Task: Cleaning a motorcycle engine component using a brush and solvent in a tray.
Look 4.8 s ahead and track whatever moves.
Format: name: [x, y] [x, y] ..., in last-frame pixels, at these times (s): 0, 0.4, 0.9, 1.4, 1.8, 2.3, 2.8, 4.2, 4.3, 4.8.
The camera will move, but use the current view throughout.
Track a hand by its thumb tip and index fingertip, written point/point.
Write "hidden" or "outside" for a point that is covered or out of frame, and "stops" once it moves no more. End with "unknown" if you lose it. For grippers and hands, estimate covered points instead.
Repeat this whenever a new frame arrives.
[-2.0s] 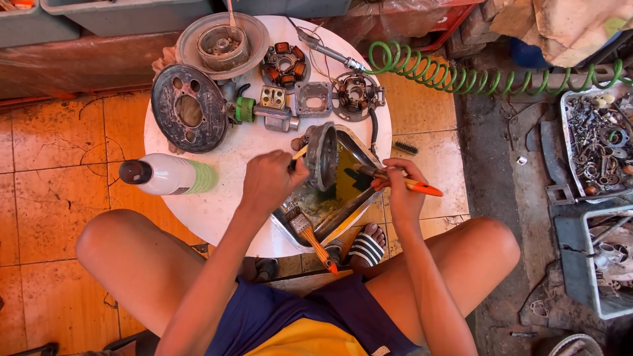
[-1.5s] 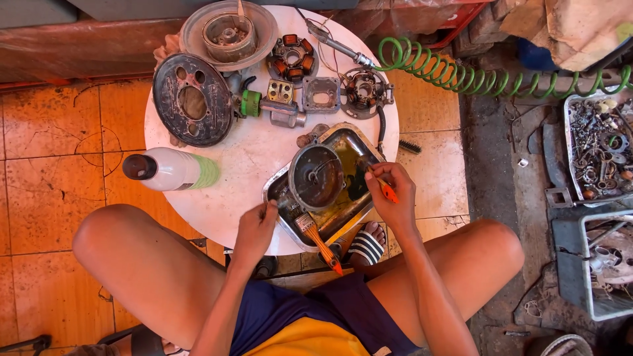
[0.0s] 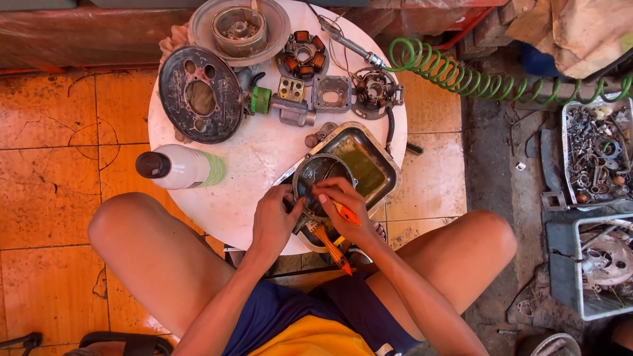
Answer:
orange-handled cleaning brush: [335, 205] [339, 199] [343, 190] [345, 196] [344, 194] [392, 177] [351, 189] [344, 195] [343, 187] [343, 198]
right hand: [324, 193]/[313, 188] [327, 186]/[319, 179] [333, 172]/[319, 182] [331, 179]/[321, 198] [332, 180]/[328, 198] [392, 158]/[382, 176] [344, 170]/[340, 187] [329, 184]/[327, 200] [333, 177]/[325, 186] [330, 184]/[321, 192]

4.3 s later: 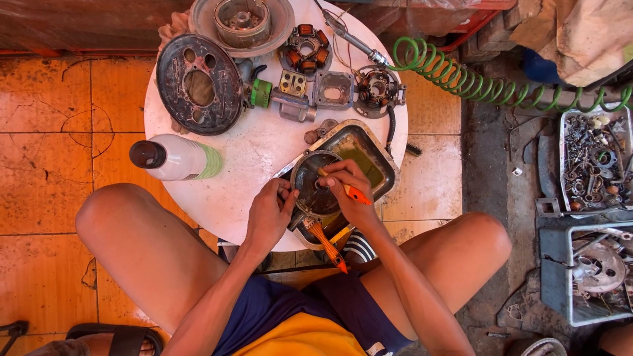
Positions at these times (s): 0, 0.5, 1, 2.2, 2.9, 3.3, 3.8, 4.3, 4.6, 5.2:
right hand: [331, 174]/[322, 183] [327, 181]/[318, 189] [331, 176]/[316, 183] [328, 175]/[324, 180] [331, 173]/[319, 183] [339, 172]/[326, 181] [333, 171]/[326, 185] [326, 175]/[332, 186] [330, 177]/[325, 188] [347, 168]/[333, 186]

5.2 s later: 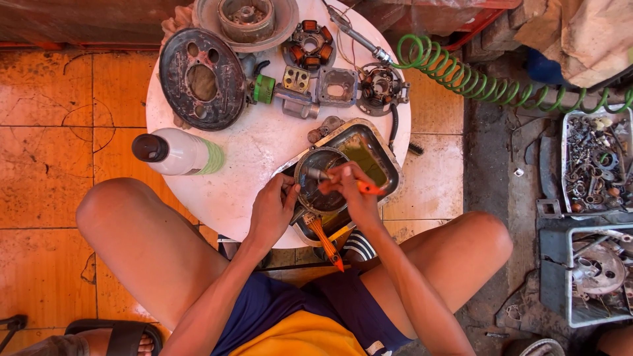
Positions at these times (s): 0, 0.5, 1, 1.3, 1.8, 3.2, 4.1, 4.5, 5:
orange-handled cleaning brush: [344, 182] [345, 192] [342, 196] [349, 186] [350, 185] [342, 194] [345, 191] [350, 187] [352, 181]
right hand: [349, 166]/[335, 184] [338, 176]/[324, 195] [328, 184]/[323, 199] [344, 169]/[333, 187] [341, 168]/[338, 186] [334, 183]/[323, 196] [335, 176]/[323, 200] [342, 171]/[331, 191] [348, 164]/[338, 179]

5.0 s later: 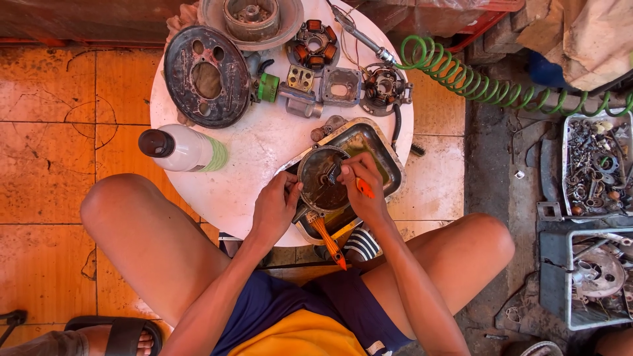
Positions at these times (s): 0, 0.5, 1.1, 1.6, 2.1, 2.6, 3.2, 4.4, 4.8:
orange-handled cleaning brush: [353, 180] [350, 184] [389, 181] [367, 185] [367, 188] [356, 201] [365, 194] [354, 196] [355, 191]
right hand: [350, 163]/[339, 177] [338, 175]/[333, 183] [388, 160]/[375, 178] [358, 168]/[350, 186] [357, 172]/[355, 188] [340, 189]/[346, 196] [354, 178]/[350, 189] [346, 181]/[342, 202] [347, 173]/[340, 197]

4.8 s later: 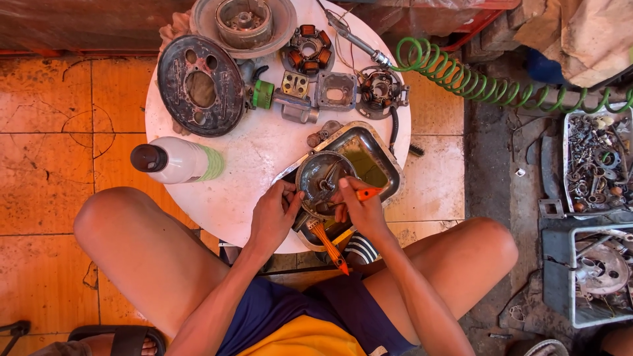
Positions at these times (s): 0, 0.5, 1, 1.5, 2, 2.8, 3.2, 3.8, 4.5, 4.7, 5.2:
orange-handled cleaning brush: [351, 197] [354, 197] [355, 194] [353, 193] [352, 189] [351, 192] [341, 212] [361, 195] [363, 193] [358, 195] [355, 186]
left hand: [301, 194]/[294, 193] [301, 194]/[294, 193] [301, 194]/[293, 192] [300, 194]/[293, 193] [300, 194]/[294, 192] [301, 193]/[293, 193] [303, 192]/[295, 191] [304, 194]/[295, 193] [304, 196]/[295, 189] [302, 198]/[290, 185] [299, 198]/[283, 185]
right hand: [342, 179]/[337, 202] [345, 180]/[340, 203] [344, 178]/[339, 203] [337, 177]/[338, 202] [341, 170]/[347, 192] [332, 182]/[343, 191] [325, 198]/[338, 206] [342, 182]/[346, 188] [350, 193]/[353, 189] [350, 199]/[352, 188] [344, 188]/[340, 184]

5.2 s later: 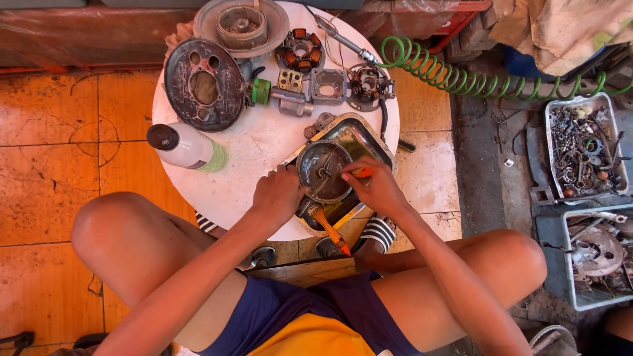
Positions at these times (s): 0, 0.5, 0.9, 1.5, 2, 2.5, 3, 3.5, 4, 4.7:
orange-handled cleaning brush: [356, 174] [362, 174] [384, 156] [355, 169] [356, 173] [364, 171] [354, 174] [344, 183] [387, 158] [351, 177]
left hand: [303, 189]/[288, 179] [299, 176]/[292, 170] [302, 176]/[296, 170] [305, 175]/[301, 169] [309, 173]/[306, 168] [310, 174]/[306, 169] [309, 175]/[306, 167] [308, 174]/[306, 167] [309, 174]/[306, 166] [315, 176]/[315, 166]
right hand: [346, 176]/[342, 172] [348, 176]/[345, 175] [375, 155]/[375, 156] [349, 172]/[348, 173] [353, 177]/[344, 173] [355, 174]/[345, 169] [346, 176]/[347, 175] [333, 182]/[341, 186] [376, 155]/[376, 154] [344, 178]/[348, 181]

